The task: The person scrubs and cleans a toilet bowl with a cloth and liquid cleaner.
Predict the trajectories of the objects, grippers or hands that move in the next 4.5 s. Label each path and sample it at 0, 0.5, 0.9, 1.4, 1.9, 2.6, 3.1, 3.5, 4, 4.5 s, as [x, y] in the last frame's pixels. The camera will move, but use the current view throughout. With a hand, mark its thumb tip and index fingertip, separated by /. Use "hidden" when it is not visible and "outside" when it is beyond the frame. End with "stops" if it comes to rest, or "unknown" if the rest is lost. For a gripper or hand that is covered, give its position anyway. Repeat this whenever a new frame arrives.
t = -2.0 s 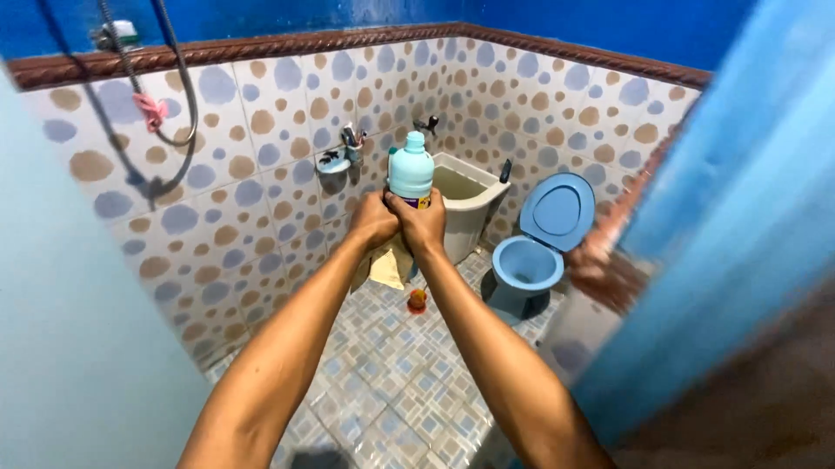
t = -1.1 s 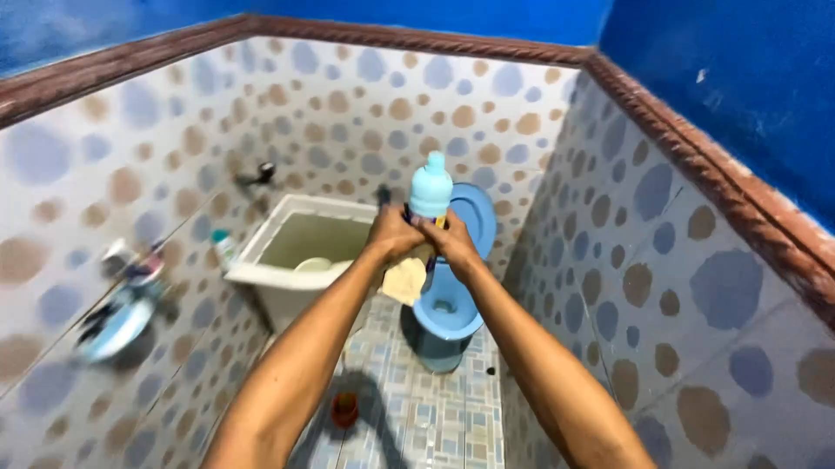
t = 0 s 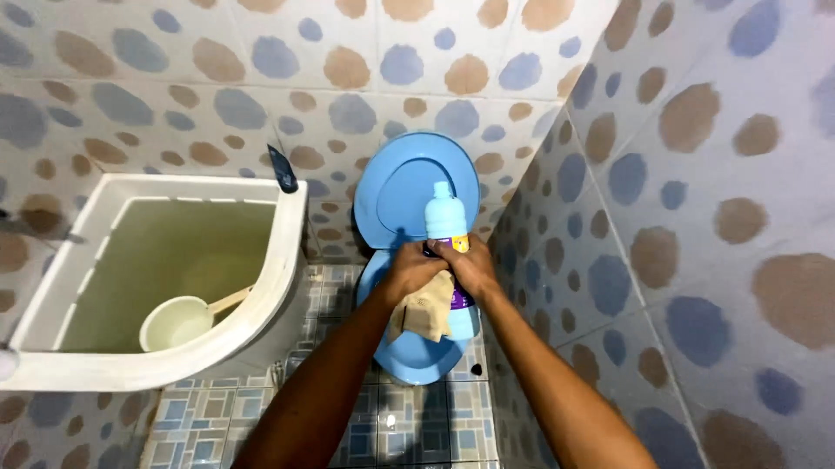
light blue cleaner bottle: [450, 258] [447, 316] [445, 364] [442, 404] [437, 425] [462, 452] [459, 465] outside outside outside
beige cloth: [424, 309] [423, 352] [420, 396] [414, 434] [409, 453] outside outside outside outside outside
left hand: [451, 261]/[449, 252] [444, 312]/[435, 316] [442, 355]/[435, 360] [438, 390]/[433, 397] [433, 410]/[426, 415] [460, 434]/[449, 435] [462, 451]/[448, 450] outside outside outside
right hand: [434, 240]/[446, 237] [428, 295]/[433, 304] [427, 342]/[432, 356] [421, 378]/[426, 393] [419, 396]/[427, 413] [452, 417]/[454, 432] [450, 429]/[451, 445] [442, 451]/[444, 467] outside outside

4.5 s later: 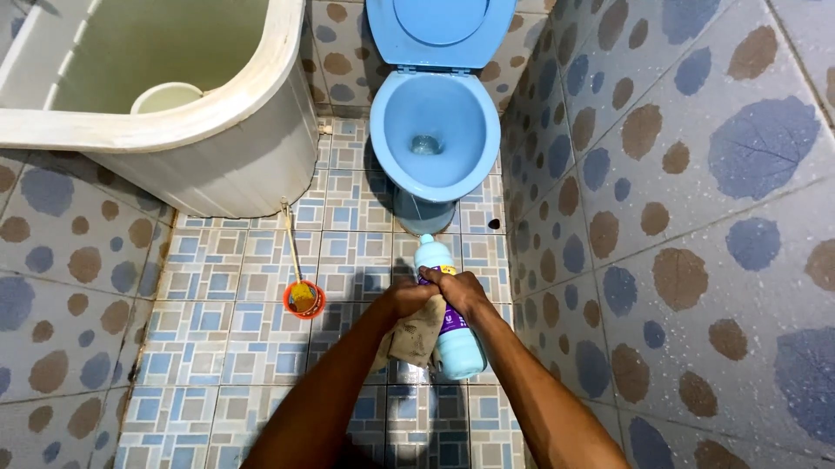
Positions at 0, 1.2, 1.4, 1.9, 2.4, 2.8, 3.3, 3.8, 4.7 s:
light blue cleaner bottle: [446, 307] [475, 295] [466, 284] [446, 266] [430, 268] [411, 241] [353, 201] [330, 204] [317, 168]
beige cloth: [412, 335] [438, 319] [431, 310] [415, 295] [400, 296] [382, 289] [338, 260] [316, 240] [324, 204]
purple bottle cap: hidden hidden hidden hidden hidden hidden hidden [297, 198] [312, 154]
left hand: [442, 286]/[435, 299] [471, 278]/[458, 283] [461, 269]/[447, 275] [442, 251]/[431, 258] [428, 249]/[412, 260] [411, 254]/[410, 240] [354, 214]/[334, 192] [307, 195]/[292, 192] [320, 168]/[296, 139]
right hand: [424, 270]/[439, 292] [462, 256]/[474, 283] [450, 246]/[464, 272] [430, 228]/[439, 251] [412, 228]/[425, 252] [394, 232]/[410, 222] [339, 211]/[354, 190] [324, 215]/[332, 195] [319, 155]/[309, 139]

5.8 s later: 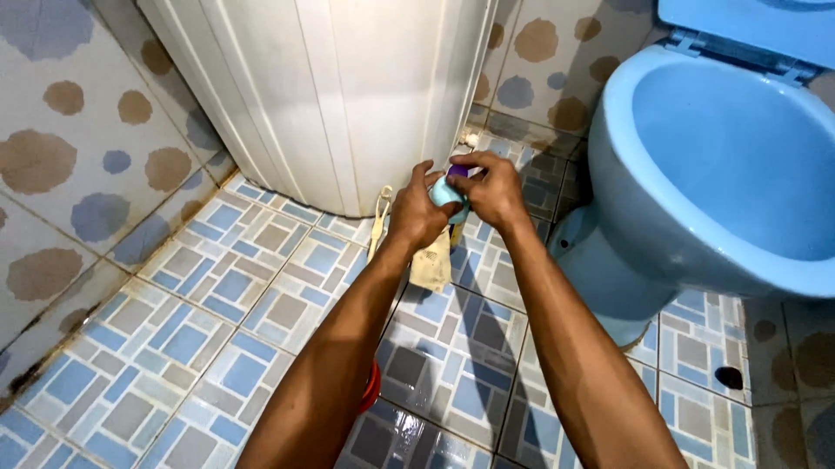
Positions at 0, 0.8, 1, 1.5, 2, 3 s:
beige cloth: [431, 262] [429, 260] [433, 260] [437, 261] [439, 260] [409, 241]
left hand: [459, 208]/[430, 159] [462, 203]/[433, 160] [466, 203]/[435, 162] [468, 201]/[440, 163] [472, 204]/[443, 167] [425, 172]/[412, 167]
right hand: [448, 176]/[464, 154] [450, 177]/[464, 162] [447, 171]/[482, 157] [454, 177]/[469, 159] [451, 172]/[487, 170] [447, 172]/[465, 155]

